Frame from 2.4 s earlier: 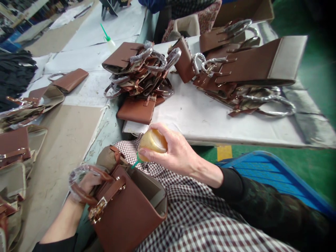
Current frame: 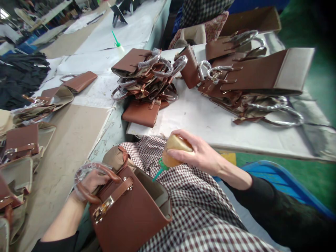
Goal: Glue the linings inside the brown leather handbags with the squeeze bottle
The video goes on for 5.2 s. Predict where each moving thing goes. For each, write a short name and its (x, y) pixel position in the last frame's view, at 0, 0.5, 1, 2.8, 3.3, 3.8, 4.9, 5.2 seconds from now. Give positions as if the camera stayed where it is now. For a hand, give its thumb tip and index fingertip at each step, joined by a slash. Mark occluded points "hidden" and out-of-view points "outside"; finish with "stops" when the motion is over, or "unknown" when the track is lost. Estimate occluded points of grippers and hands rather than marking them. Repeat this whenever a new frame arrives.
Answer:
brown leather handbag with olive lining: (128, 206) (118, 196) (119, 198) (120, 208) (111, 208) (99, 209) (107, 196) (106, 196)
amber glue squeeze bottle with green nozzle: (175, 150) (178, 160) (177, 155) (166, 169) (167, 170) (173, 160) (154, 152) (157, 154)
left hand: (110, 178)/(112, 180) (106, 172)/(110, 173) (105, 191)/(113, 176) (104, 202)/(103, 182) unknown
right hand: (169, 152)/(171, 146) (177, 146)/(170, 153) (184, 149)/(174, 141) (164, 175)/(161, 163) (164, 176)/(159, 161) (171, 162)/(171, 150) (151, 156)/(153, 145) (154, 155)/(156, 148)

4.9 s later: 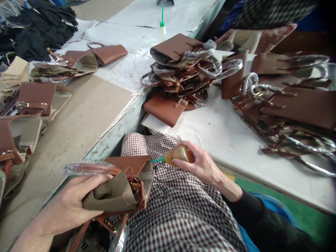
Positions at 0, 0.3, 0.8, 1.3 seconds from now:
brown leather handbag with olive lining: (120, 188) (119, 188) (120, 193) (120, 195)
amber glue squeeze bottle with green nozzle: (178, 155) (180, 159) (180, 167) (182, 171)
left hand: (105, 195)/(113, 179) (106, 195)/(112, 181) (109, 207)/(113, 183) (108, 215)/(109, 192)
right hand: (175, 159)/(176, 146) (179, 159)/(179, 151) (177, 169)/(177, 161) (181, 167)/(181, 166)

